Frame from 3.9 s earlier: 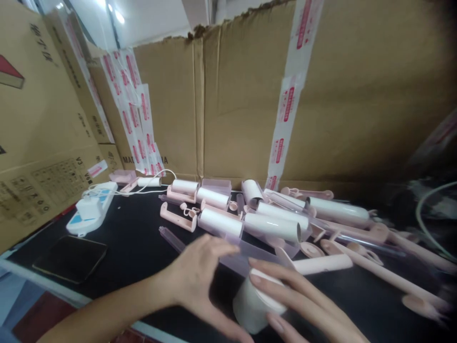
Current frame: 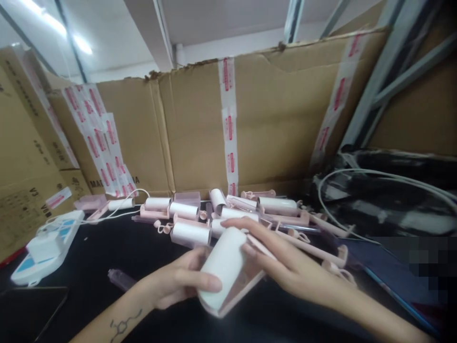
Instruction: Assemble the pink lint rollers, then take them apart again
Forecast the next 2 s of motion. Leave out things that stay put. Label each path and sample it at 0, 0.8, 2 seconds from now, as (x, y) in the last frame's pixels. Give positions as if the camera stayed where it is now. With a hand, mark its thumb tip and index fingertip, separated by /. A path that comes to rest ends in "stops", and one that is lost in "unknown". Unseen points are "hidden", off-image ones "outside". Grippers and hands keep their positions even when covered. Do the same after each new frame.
white lint roll: (224, 266) (220, 301) (213, 296)
pink lint roller frame: (241, 288) (237, 312) (235, 286)
left hand: (224, 280)/(229, 248) (224, 327)/(218, 298) (230, 321)/(220, 286)
right hand: (242, 244)/(223, 225) (243, 301)/(235, 296) unknown

